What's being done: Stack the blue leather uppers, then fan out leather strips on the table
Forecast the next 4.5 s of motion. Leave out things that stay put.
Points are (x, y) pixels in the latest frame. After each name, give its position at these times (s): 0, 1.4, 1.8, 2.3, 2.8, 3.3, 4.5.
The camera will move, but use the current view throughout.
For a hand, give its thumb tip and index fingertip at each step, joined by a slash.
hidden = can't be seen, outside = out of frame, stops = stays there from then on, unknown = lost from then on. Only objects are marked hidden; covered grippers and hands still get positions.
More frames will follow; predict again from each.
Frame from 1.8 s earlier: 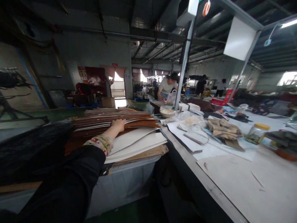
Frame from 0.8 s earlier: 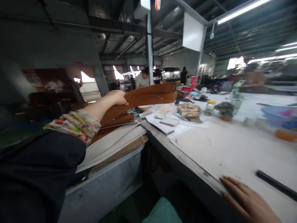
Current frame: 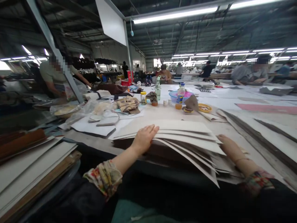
bundle of brown and cream leather strips: (169, 138) (161, 147) (158, 147) (170, 131) (163, 147) (159, 143) (167, 138)
left hand: (150, 139)/(158, 129) (159, 162)/(158, 142) (158, 162)/(158, 144) (158, 160)/(153, 140) (158, 157)/(156, 142) (156, 153)/(154, 140) (164, 141)/(163, 127)
right hand: (216, 143)/(212, 139) (160, 138)/(163, 137) (156, 143)/(156, 144) (165, 125)/(164, 118) (163, 145)/(161, 127) (162, 140)/(155, 124) (243, 135)/(230, 128)

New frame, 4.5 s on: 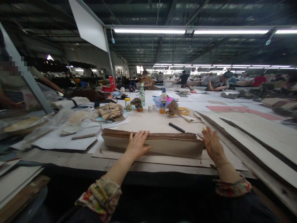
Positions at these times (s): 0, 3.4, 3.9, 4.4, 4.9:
bundle of brown and cream leather strips: (153, 143) (157, 154) (151, 151) (152, 150) (148, 149)
left hand: (150, 146)/(149, 132) (134, 144)/(133, 146) (117, 146)/(121, 142) (124, 149)/(128, 146) (118, 148)/(122, 145)
right hand: (212, 132)/(203, 127) (167, 146)/(163, 136) (146, 152)/(144, 141) stops

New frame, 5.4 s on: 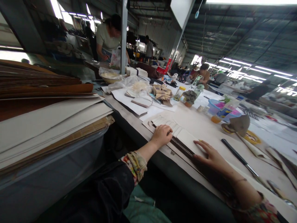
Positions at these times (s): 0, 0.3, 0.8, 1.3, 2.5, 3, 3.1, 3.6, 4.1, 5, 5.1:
bundle of brown and cream leather strips: (197, 152) (198, 152) (199, 153) (200, 153) (203, 154) (204, 153) (203, 153) (204, 151) (205, 151) (201, 150) (200, 150)
left hand: (170, 133)/(172, 133) (168, 133)/(171, 131) (167, 132)/(171, 132) (168, 133)/(171, 131) (169, 133)/(171, 131) (167, 134)/(171, 131) (167, 134)/(172, 131) (175, 134)/(171, 131) (176, 133)/(170, 132) (168, 134)/(166, 128) (168, 134)/(167, 129)
right hand: (195, 155)/(195, 142) (195, 156)/(195, 141) (196, 154)/(196, 141) (201, 154)/(192, 145) (201, 157)/(193, 149) (203, 158)/(193, 150) (203, 158)/(193, 149) (202, 158)/(193, 147) (189, 150)/(193, 146) (195, 153)/(188, 144) (194, 152)/(186, 144)

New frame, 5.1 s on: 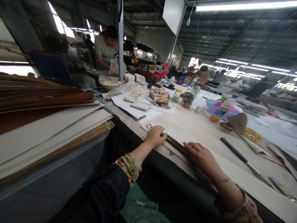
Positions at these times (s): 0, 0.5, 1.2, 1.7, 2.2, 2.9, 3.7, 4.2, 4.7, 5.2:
left hand: (166, 135)/(165, 130) (161, 134)/(163, 129) (168, 134)/(163, 132) (169, 135)/(163, 132) (162, 134)/(162, 128) (159, 134)/(159, 130) (159, 133)/(159, 130) (160, 134)/(161, 130) (161, 136)/(163, 135) (170, 144)/(171, 139)
right hand: (192, 151)/(184, 144) (190, 150)/(183, 143) (181, 147)/(184, 141) (183, 146)/(182, 140) (189, 152)/(183, 143) (187, 150)/(184, 143) (189, 152)/(183, 142) (189, 152)/(183, 143) (185, 150)/(183, 143) (186, 149)/(181, 140)

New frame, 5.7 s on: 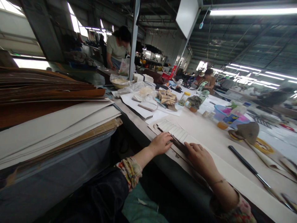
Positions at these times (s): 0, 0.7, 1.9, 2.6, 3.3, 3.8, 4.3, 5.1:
bundle of brown and cream leather strips: (201, 151) (195, 151) (197, 150) (200, 150) (202, 150) (200, 149) (202, 152) (220, 162)
left hand: (172, 143)/(174, 140) (157, 130)/(159, 127) (171, 141)/(168, 141) (161, 125)/(159, 126) (162, 125)/(161, 125) (161, 122)/(160, 123) (172, 126)/(172, 131) (197, 145)/(192, 141)
right hand: (191, 153)/(186, 144) (188, 150)/(189, 142) (194, 156)/(189, 144) (199, 158)/(191, 146) (198, 156)/(191, 145) (198, 157)/(190, 144) (194, 156)/(190, 144) (223, 159)/(224, 146)

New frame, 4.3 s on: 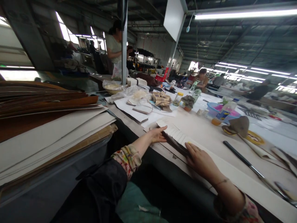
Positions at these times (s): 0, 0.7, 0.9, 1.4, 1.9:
bundle of brown and cream leather strips: (197, 150) (215, 158) (208, 153) (267, 169) hidden
left hand: (167, 127)/(167, 132) (192, 144)/(187, 140) (194, 149)/(188, 145) (213, 138)/(212, 136) outside
right hand: (191, 155)/(186, 144) (217, 155)/(217, 142) (243, 165)/(235, 160) outside unknown

